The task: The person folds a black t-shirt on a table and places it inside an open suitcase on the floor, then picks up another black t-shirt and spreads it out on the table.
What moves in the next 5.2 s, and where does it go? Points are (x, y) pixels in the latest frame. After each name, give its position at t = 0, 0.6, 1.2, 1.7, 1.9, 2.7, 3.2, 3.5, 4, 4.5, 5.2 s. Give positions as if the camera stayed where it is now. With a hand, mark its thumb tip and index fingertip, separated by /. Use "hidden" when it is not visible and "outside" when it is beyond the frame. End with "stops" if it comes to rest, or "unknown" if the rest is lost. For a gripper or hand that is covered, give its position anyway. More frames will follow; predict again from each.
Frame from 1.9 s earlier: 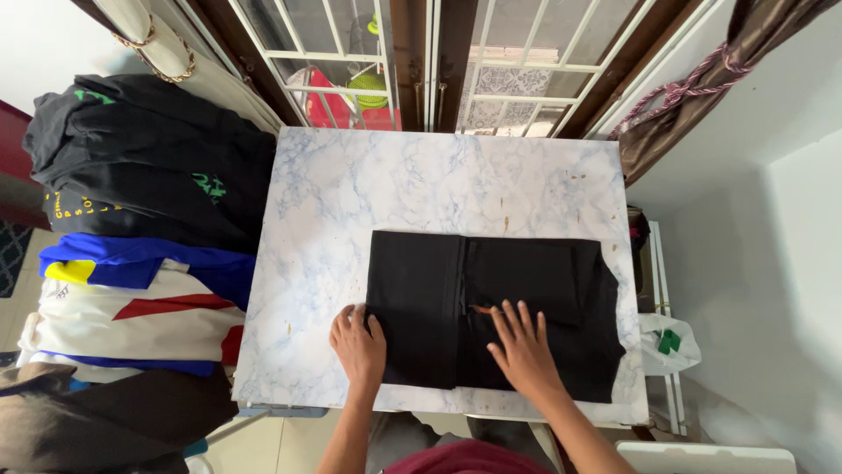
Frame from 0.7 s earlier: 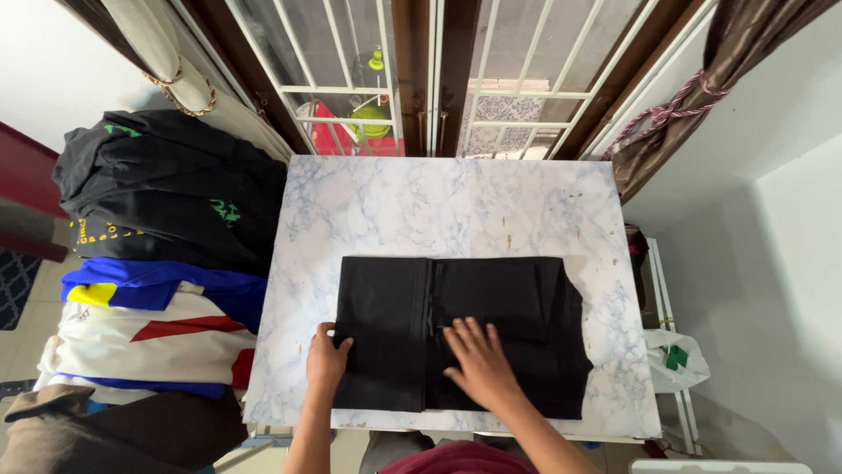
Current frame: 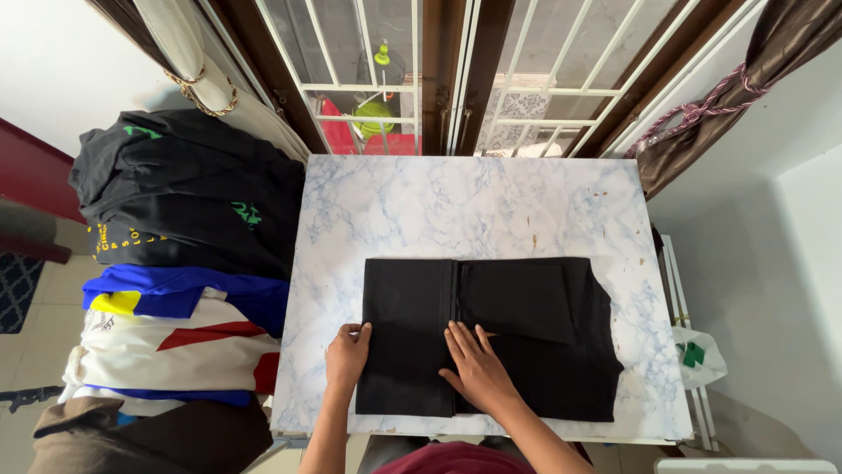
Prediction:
black t-shirt with purple print: (487, 338) (485, 339) (496, 337) (545, 339) (557, 338) (562, 332) (552, 332) (546, 332) (555, 337) stops
left hand: (368, 325)/(358, 330) (370, 326)/(363, 327) (396, 319)/(387, 321) (480, 319)/(465, 319) (514, 323)/(502, 322) (591, 325)/(575, 323) (591, 321)/(578, 320) (567, 271)/(565, 259) (578, 261)/(573, 255) (569, 263)/(565, 255) (593, 262)/(587, 254)
right hand: (439, 372)/(448, 330) (456, 336)/(453, 324) (456, 342)/(448, 321) (508, 304)/(489, 294) (535, 308)/(510, 297) (609, 311)/(576, 303) (616, 330)/(592, 329) (593, 379)/(583, 393) (586, 398)/(583, 407) (590, 410)/(594, 421) (605, 411)/(606, 423)

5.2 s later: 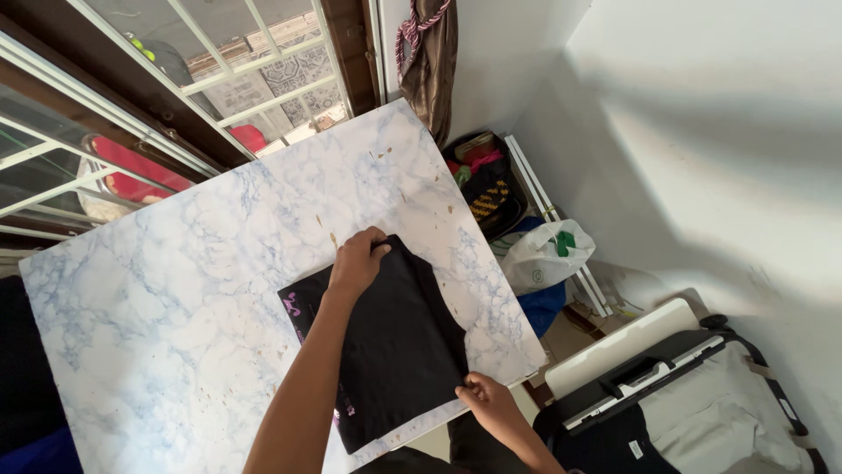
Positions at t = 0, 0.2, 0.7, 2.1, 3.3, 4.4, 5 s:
black t-shirt with purple print: (384, 345) (384, 343) (384, 342) (380, 337) (173, 362) (286, 379) (308, 365)
left hand: (388, 247)/(381, 239) (392, 244)/(387, 237) (396, 242)/(389, 238) (366, 249)/(354, 240) (30, 415)/(26, 397) (188, 435)/(193, 424) (194, 333)/(200, 332)
right hand: (457, 389)/(464, 396) (464, 388)/(474, 399) (469, 384)/(471, 392) (447, 376)/(460, 365) (296, 308)/(295, 285) (368, 349)/(372, 342) (352, 259)/(372, 271)

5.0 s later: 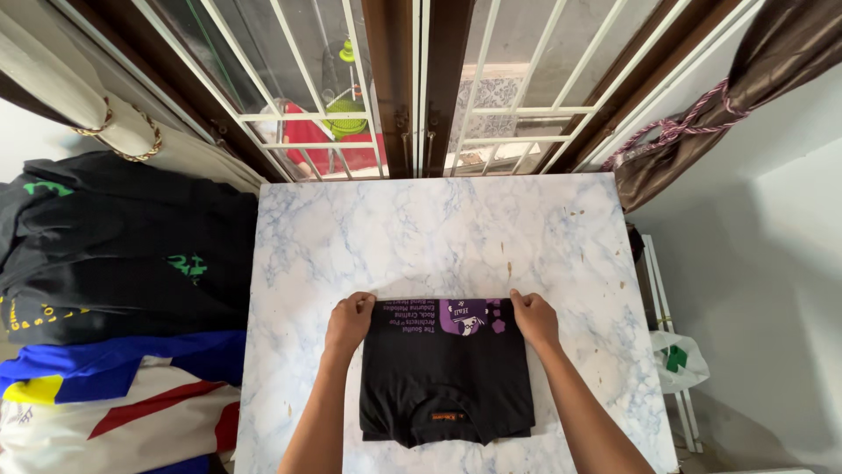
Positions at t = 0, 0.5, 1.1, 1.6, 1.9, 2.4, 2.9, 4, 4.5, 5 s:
left hand: (370, 299)/(368, 299) (371, 301)/(365, 293) (418, 324)/(394, 292) (420, 324)/(394, 289) (421, 324)/(395, 290) (430, 337)/(415, 305) (421, 362)/(396, 331) (411, 393)/(391, 362) (413, 391)/(393, 361) (461, 411)/(449, 384)
right hand: (513, 292)/(521, 309) (518, 299)/(526, 299) (422, 331)/(431, 297) (473, 330)/(484, 293) (484, 332)/(507, 298) (442, 367)/(448, 333) (482, 390)/(494, 355) (443, 396)/(458, 358) (455, 413)/(468, 374) (492, 405)/(497, 379)

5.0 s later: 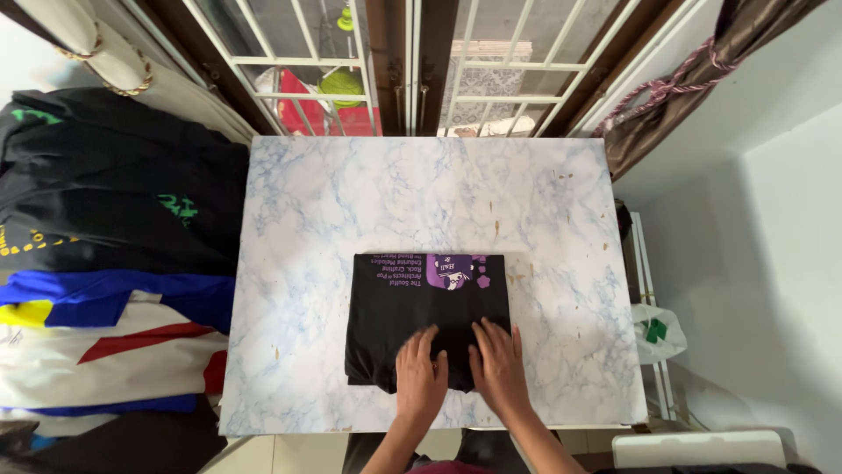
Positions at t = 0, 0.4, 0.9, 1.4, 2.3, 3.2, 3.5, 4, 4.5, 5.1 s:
black t-shirt with purple print: (429, 320) (428, 323) (428, 321) (431, 288) (423, 286) (417, 286) (416, 288) (418, 286) stops
left hand: (442, 352)/(432, 328) (428, 390)/(431, 392) (425, 367)/(418, 375) (388, 298)/(373, 280) (395, 279)/(390, 255) (345, 314)/(337, 306) (346, 305)/(338, 297) (344, 256)/(334, 253) (350, 240)/(340, 237) (340, 235)/(337, 231)
right hand: (472, 349)/(478, 325) (442, 285)/(444, 258) (419, 269)/(425, 254) (473, 267)/(478, 269) (488, 335)/(480, 343) (494, 318)/(501, 320) (490, 299)/(498, 297) (490, 256)/(498, 257) (477, 233)/(488, 238) (485, 228)/(492, 229)

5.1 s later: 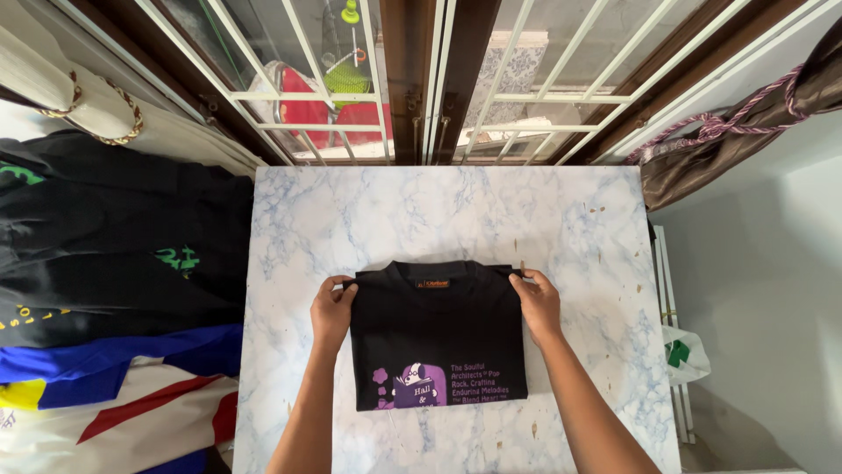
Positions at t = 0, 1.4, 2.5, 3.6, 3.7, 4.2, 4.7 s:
left hand: (354, 287)/(351, 281) (408, 355)/(381, 324) (408, 358)/(383, 325) unknown
right hand: (511, 277)/(517, 276) (460, 345)/(475, 309) (411, 386)/(415, 346) (489, 318)/(507, 285) (478, 308)/(493, 275) (469, 291)/(486, 259) (465, 294)/(487, 257)

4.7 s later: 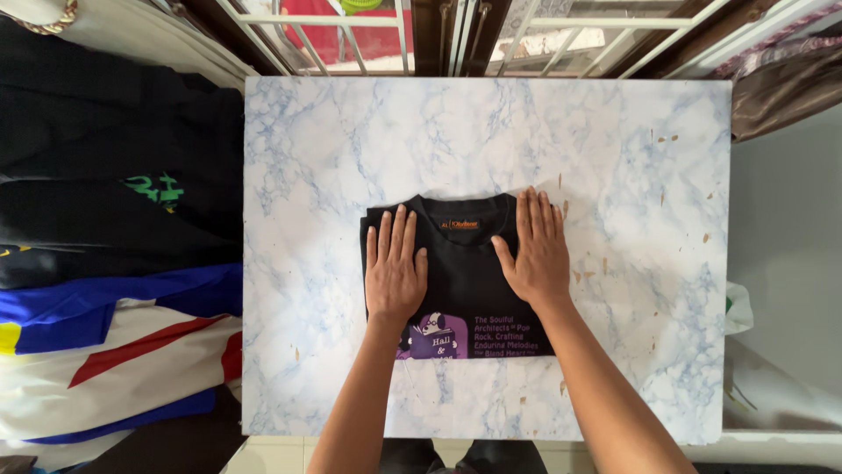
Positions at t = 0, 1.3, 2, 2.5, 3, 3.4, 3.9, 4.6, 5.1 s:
black t-shirt with purple print: (459, 278) (461, 282) (461, 285) (462, 285) (460, 289) (455, 291) (450, 292) stops
left hand: (422, 249)/(409, 213) (430, 246)/(404, 208) (369, 320)/(364, 313) (372, 316)/(365, 312) (359, 321)/(359, 317) (365, 335)/(361, 326) (350, 329)/(349, 317) (352, 311)/(361, 303) (356, 315)/(366, 304)
right hand: (495, 238)/(525, 194) (478, 252)/(503, 209) (563, 310)/(569, 310) (552, 311)/(561, 314) (465, 326)/(467, 320) (359, 322)/(378, 315) (376, 312)/(383, 308) (371, 320)/(377, 321) (367, 326)/(375, 327)

